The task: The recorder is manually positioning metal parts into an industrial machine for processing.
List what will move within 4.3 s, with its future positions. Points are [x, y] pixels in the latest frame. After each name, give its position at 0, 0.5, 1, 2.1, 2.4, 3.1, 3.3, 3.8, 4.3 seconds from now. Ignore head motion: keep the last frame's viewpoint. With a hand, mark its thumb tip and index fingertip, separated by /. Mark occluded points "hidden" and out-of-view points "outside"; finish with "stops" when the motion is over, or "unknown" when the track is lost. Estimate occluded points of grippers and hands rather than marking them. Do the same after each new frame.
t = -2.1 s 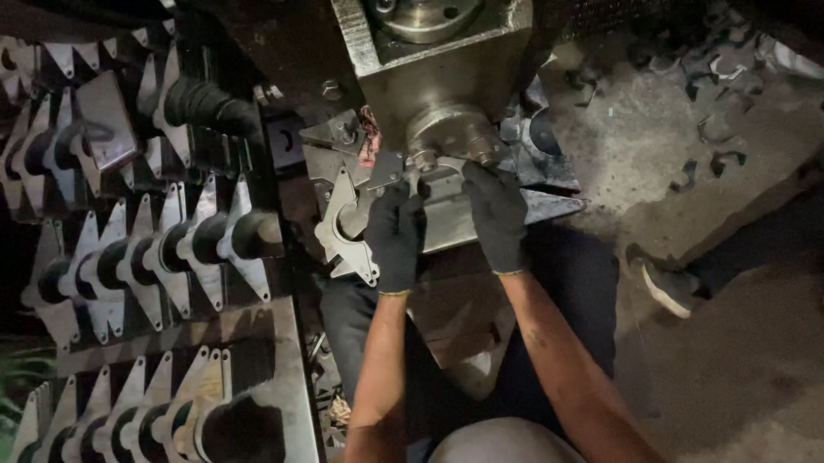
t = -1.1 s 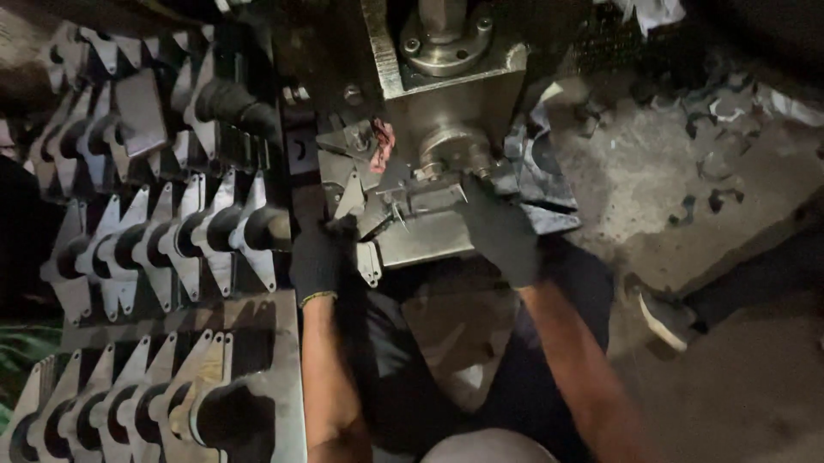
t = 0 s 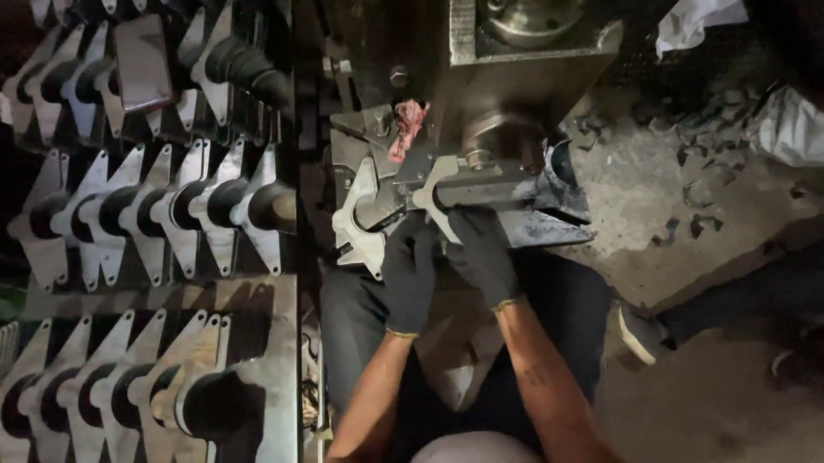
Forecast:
flat winged metal bracket: [427, 198] [442, 192] [428, 208] [477, 197] [472, 185] [466, 175] [467, 173] [463, 181] [440, 153]
left hand: [423, 237]/[416, 222] [451, 232]/[434, 201] [438, 240]/[437, 221] [458, 236]/[459, 227] [480, 204]/[509, 184] [436, 207]/[424, 203] [440, 203]/[428, 207] [436, 206]/[426, 197] [407, 221]/[417, 202]
right hand: [451, 221]/[452, 215] [504, 227]/[460, 230] [493, 243]/[484, 230] [465, 213]/[488, 174] [498, 216]/[516, 193] [487, 209]/[490, 184] [489, 202]/[497, 179] [486, 199]/[493, 178] [541, 190]/[534, 179]

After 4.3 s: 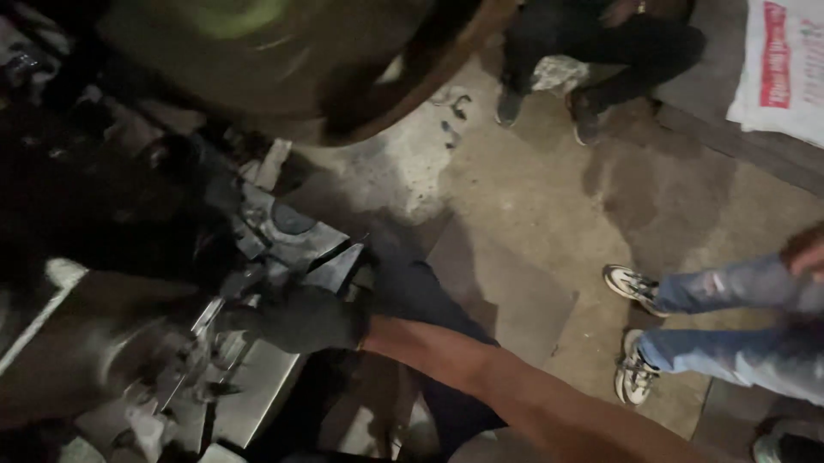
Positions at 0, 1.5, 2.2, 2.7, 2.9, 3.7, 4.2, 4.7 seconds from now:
flat winged metal bracket: hidden [243, 367] [249, 392] [296, 357] [230, 415] [263, 311] [273, 328] [234, 327]
left hand: [239, 408]/[234, 382] [281, 396]/[265, 384] [275, 397]/[230, 404] unknown
right hand: [316, 256]/[295, 263] [281, 355]/[283, 359] [270, 335]/[265, 355] [295, 333]/[274, 335] [268, 410]/[247, 402] [280, 365]/[268, 359] [264, 359]/[246, 331] [297, 332]/[281, 307]

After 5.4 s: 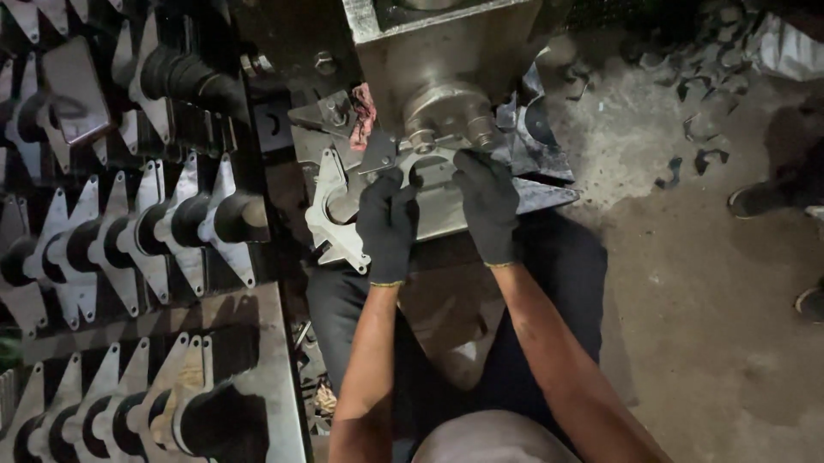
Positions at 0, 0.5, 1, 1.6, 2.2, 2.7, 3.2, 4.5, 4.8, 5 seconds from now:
flat winged metal bracket: [319, 219] [319, 219] [319, 219] [314, 202] [405, 203] [396, 186] [394, 188] [422, 134] [411, 139] [416, 135]
left hand: [406, 192]/[396, 181] [407, 188]/[400, 172] [402, 188]/[394, 174] [301, 201]/[292, 206] [399, 203]/[409, 213] [396, 230]/[384, 213] [396, 229]/[385, 215] unknown
right hand: [464, 180]/[465, 158] [463, 174]/[464, 155] [458, 175]/[463, 157] [540, 158]/[552, 134] [437, 252]/[431, 238] [424, 204]/[423, 214] [423, 188]/[412, 201] [387, 189]/[378, 177] [381, 196]/[374, 180] [382, 193]/[376, 172]

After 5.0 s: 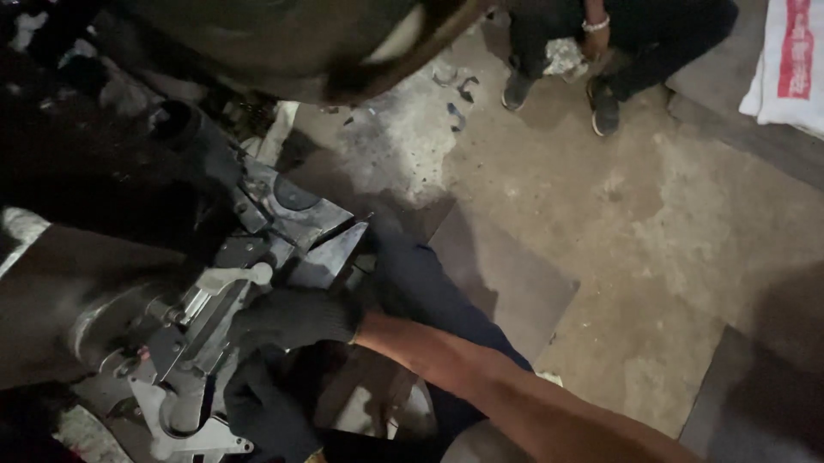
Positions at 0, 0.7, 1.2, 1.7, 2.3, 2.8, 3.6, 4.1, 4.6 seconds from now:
flat winged metal bracket: [238, 277] [226, 289] [226, 310] [237, 303] [246, 304] [242, 314] hidden hidden hidden
flat winged metal bracket: [165, 435] [165, 435] [165, 435] [165, 435] [165, 435] [193, 421] [223, 356] [192, 379] [202, 370]
left hand: [267, 377]/[267, 371] [255, 294]/[235, 271] [243, 349]/[207, 350] [240, 346]/[234, 345] [240, 345]/[228, 340] [199, 419]/[182, 436] [235, 355]/[269, 362] [247, 372]/[246, 362] [251, 386]/[232, 381]
right hand: [253, 343]/[231, 333] [293, 289]/[281, 268] [282, 307]/[271, 288] [281, 289]/[272, 272] [282, 287]/[278, 272] [281, 295]/[278, 282] [296, 317]/[290, 301] [265, 356]/[255, 337] [275, 327]/[259, 312]

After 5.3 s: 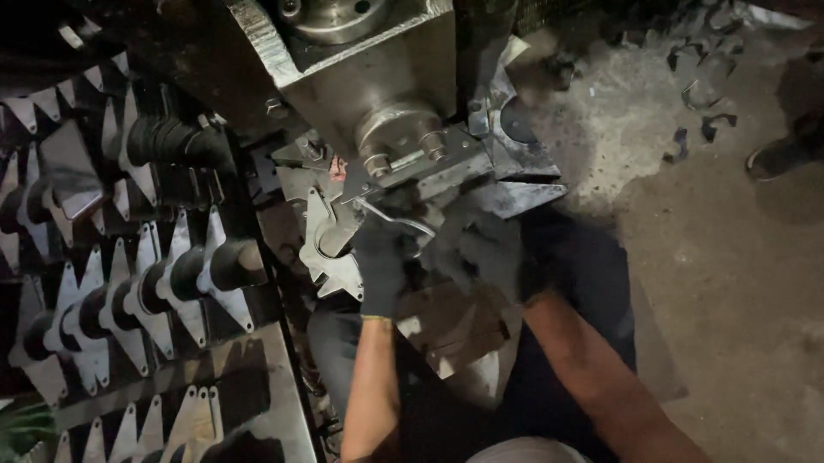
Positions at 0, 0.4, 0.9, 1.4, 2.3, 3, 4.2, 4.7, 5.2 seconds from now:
flat winged metal bracket: [397, 221] [443, 167] [443, 165] [429, 177] [424, 172] [426, 180] hidden hidden hidden
flat winged metal bracket: [313, 252] [313, 252] [313, 252] [313, 252] [313, 252] [313, 252] [389, 250] [387, 211] [386, 211]
left hand: [392, 221]/[400, 213] [423, 240]/[411, 215] [421, 228]/[419, 219] [444, 205]/[468, 180] [405, 215]/[392, 205] [403, 214]/[390, 206] [375, 236]/[379, 239] [390, 223]/[392, 243] [387, 234]/[384, 243]
right hand: [451, 223]/[440, 210] [433, 222]/[420, 213] [428, 224]/[417, 209] [473, 190]/[478, 171] [462, 190]/[455, 171] [457, 191]/[455, 175] [430, 273]/[422, 248] [428, 223]/[423, 243] [423, 220]/[419, 239]

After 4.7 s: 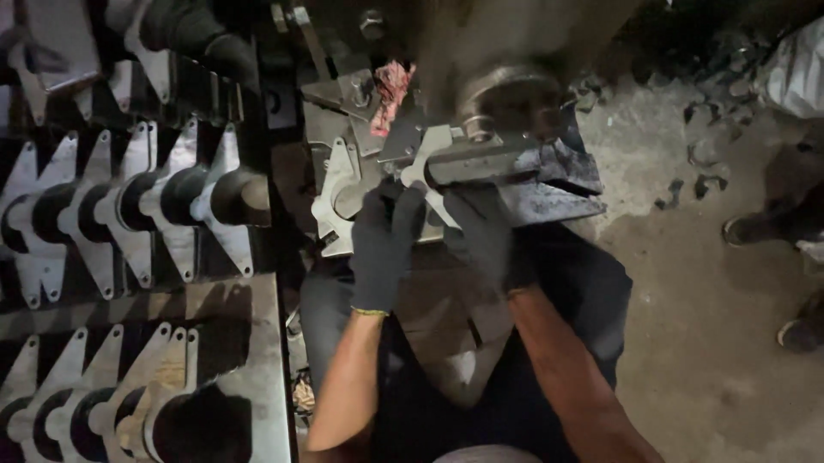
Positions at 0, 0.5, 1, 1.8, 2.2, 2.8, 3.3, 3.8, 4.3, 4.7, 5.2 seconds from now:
flat winged metal bracket: [418, 175] [417, 175] [460, 187] [484, 152] [494, 150] [490, 146] [459, 147] [475, 142] [466, 153] [484, 166] hidden
flat winged metal bracket: [326, 207] [326, 207] [326, 207] [326, 207] [326, 207] [326, 207] [326, 207] [326, 207] [326, 207] [320, 202] [411, 211]
left hand: [417, 188]/[409, 210] [408, 199]/[398, 209] [447, 197]/[451, 154] [428, 212]/[429, 198] [428, 213]/[431, 206] [494, 178]/[514, 150] [425, 191]/[406, 167] [428, 179]/[426, 174] [427, 178]/[422, 165] [327, 193]/[303, 201] [419, 194]/[419, 196]
right hand: [449, 200]/[437, 219] [447, 195]/[436, 214] [484, 194]/[466, 182] [456, 204]/[447, 190] [453, 201]/[447, 189] [504, 179]/[522, 149] [479, 186]/[487, 159] [486, 173]/[495, 150] [481, 173]/[496, 157] [506, 170]/[504, 160] [445, 234]/[442, 217]

